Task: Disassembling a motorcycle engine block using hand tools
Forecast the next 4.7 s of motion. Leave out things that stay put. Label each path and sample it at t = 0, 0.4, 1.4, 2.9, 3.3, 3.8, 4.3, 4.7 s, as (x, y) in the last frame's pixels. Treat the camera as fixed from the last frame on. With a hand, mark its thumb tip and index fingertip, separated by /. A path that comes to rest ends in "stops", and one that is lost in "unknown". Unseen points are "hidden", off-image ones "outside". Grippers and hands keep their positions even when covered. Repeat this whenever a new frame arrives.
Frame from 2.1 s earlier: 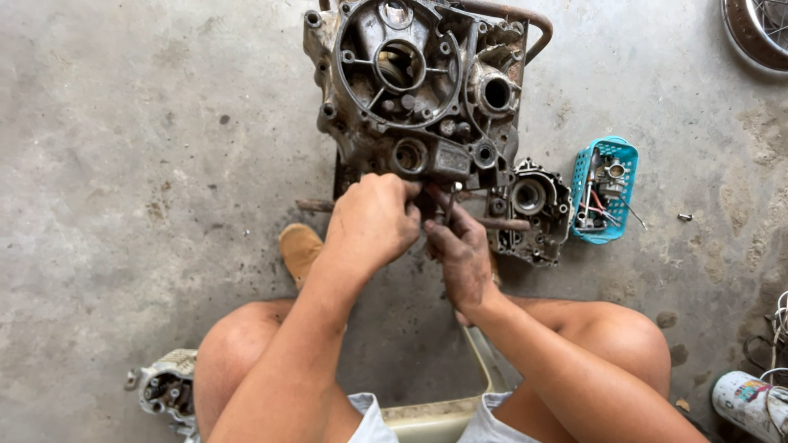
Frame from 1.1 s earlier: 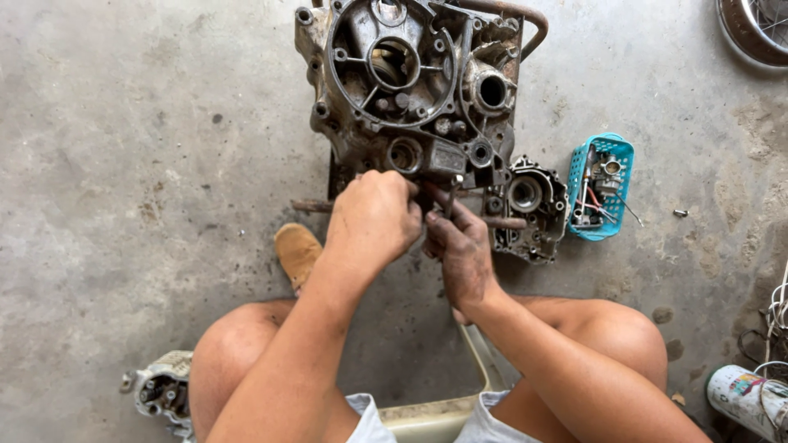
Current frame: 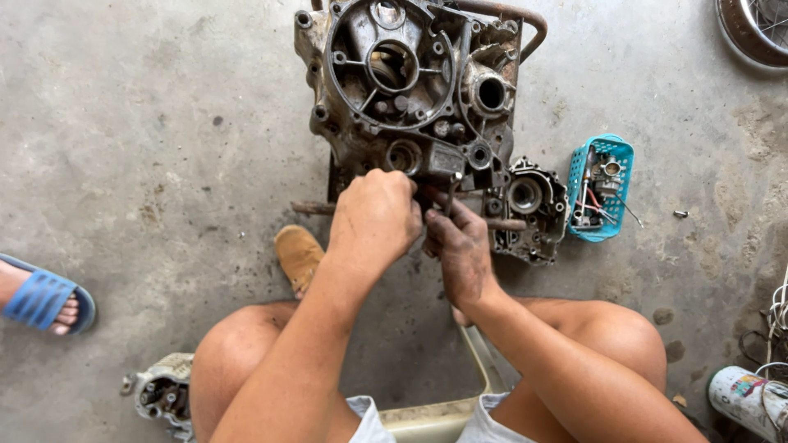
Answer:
left hand: (404, 204)/(401, 216) (403, 203)/(398, 216) (404, 203)/(401, 215) (419, 215)/(417, 226) (417, 216)/(415, 225) (416, 216)/(415, 225) (416, 219)/(417, 228) (412, 214)/(419, 225)
right hand: (430, 216)/(423, 196) (434, 215)/(426, 196) (436, 211)/(427, 200) (432, 207)/(420, 205) (432, 206)/(420, 207) (433, 205)/(421, 204) (434, 204)/(424, 212) (431, 205)/(424, 217)

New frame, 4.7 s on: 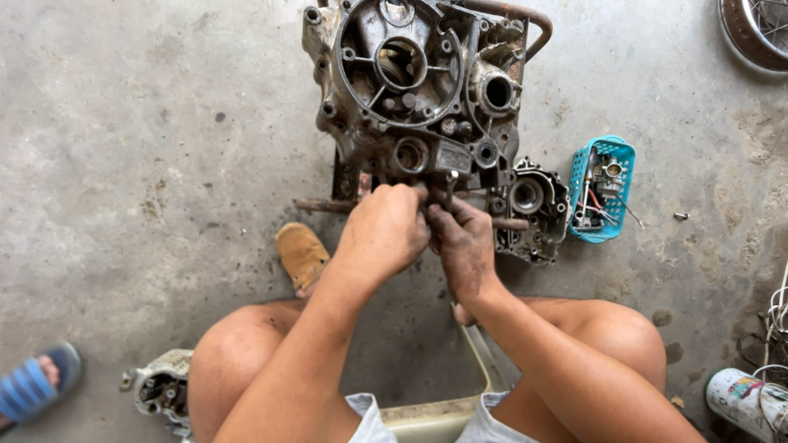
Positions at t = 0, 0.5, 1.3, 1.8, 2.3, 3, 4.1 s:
silver combination wrench: (447, 202) (446, 200) (440, 212) (441, 208) (440, 212) (436, 224) (438, 221)
left hand: (413, 215)/(420, 225) (412, 218)/(417, 222) (403, 197)/(401, 208) (414, 195)/(411, 207) (420, 189)/(416, 211) (424, 189)/(424, 210) (415, 188)/(419, 209)
right hand: (432, 205)/(425, 217) (432, 202)/(427, 218) (441, 207)/(430, 215) (445, 213)/(438, 202) (437, 208)/(430, 204) (439, 226)/(428, 236) (437, 232)/(428, 239)

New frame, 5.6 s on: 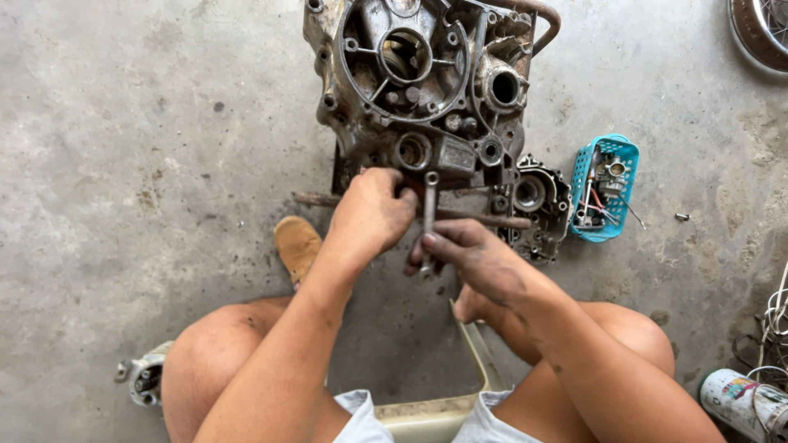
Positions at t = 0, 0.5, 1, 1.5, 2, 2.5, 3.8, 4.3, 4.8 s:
silver combination wrench: (428, 221) (463, 207) (458, 209) (443, 206) (441, 217) (446, 214) (444, 212) (449, 210) (419, 220)
left hand: (414, 196)/(413, 214) (421, 194)/(408, 184) (427, 192)/(412, 186) (427, 191)/(419, 190) (416, 201)/(411, 202) (419, 185)/(416, 197) (417, 181)/(415, 198) (421, 181)/(418, 201) (425, 185)/(417, 196)
right hand: (422, 234)/(413, 249) (457, 228)/(460, 249) (457, 232)/(461, 252) (441, 227)/(451, 248) (449, 232)/(444, 251) (441, 228)/(439, 241) (449, 218)/(443, 229) (453, 211)/(442, 232) (414, 229)/(405, 242)

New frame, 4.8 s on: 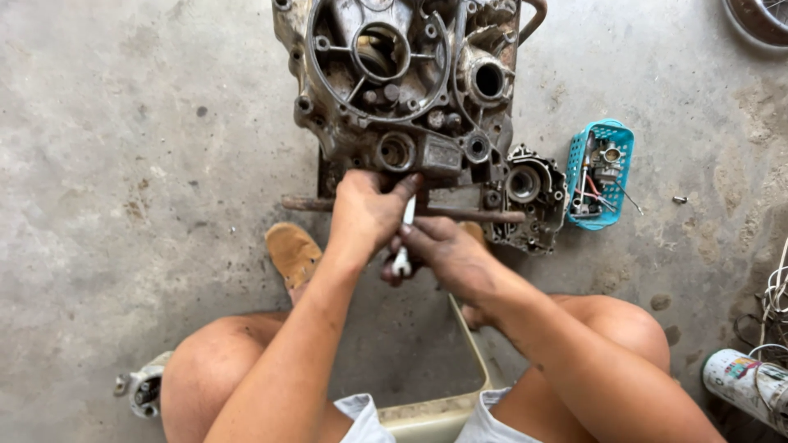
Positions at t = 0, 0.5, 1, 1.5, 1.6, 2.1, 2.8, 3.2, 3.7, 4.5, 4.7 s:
silver combination wrench: (406, 225) (440, 217) (452, 202) (427, 231) (430, 230) (437, 221) (425, 224) (437, 231) (437, 234) (421, 235) (429, 235)
right hand: (402, 235)/(394, 248) (438, 229)/(440, 258) (457, 209)/(458, 234) (423, 229)/(417, 252) (427, 234)/(424, 258) (437, 226)/(440, 247) (423, 235)/(431, 254) (432, 242)/(431, 268) (435, 254)/(440, 271) (420, 244)/(415, 264) (424, 245)/(426, 271)

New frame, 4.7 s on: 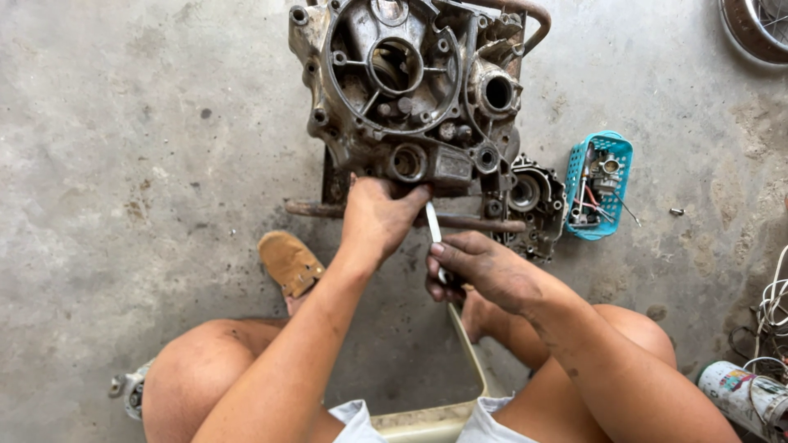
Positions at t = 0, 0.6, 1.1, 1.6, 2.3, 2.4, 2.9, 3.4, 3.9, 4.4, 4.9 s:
silver combination wrench: (436, 235) (468, 203) (420, 236) (440, 226) (465, 204) (466, 203) (417, 233) (423, 237) (437, 229) (393, 242) (447, 233)
right hand: (431, 245)/(432, 271) (483, 207)/(486, 239) (413, 247)/(409, 267) (445, 242)/(440, 256) (477, 205)/(476, 231) (480, 201)/(478, 226) (410, 252)/(407, 268) (424, 254)/(420, 260) (443, 254)/(442, 259) (386, 247)/(389, 262) (444, 254)/(444, 267)

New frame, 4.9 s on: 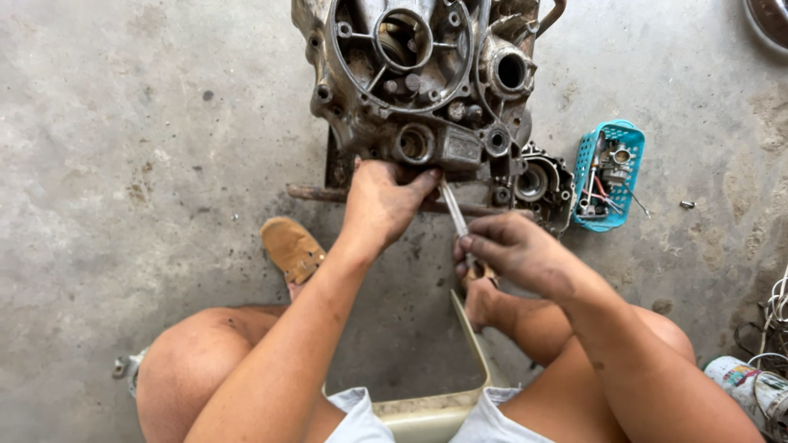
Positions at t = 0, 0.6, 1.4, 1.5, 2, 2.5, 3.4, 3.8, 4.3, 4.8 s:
silver combination wrench: (459, 223) (470, 198) (401, 245) (428, 225) (471, 201) (403, 229) (462, 203) (397, 232) (444, 214) (466, 196)
right hand: (456, 244)/(455, 257) (478, 202)/(480, 226) (394, 261)/(401, 279) (420, 245)/(422, 264) (479, 206)/(473, 228) (396, 226)/(390, 237) (458, 213)/(454, 217) (396, 223)/(392, 235) (436, 238)/(439, 254) (467, 208)/(468, 229)

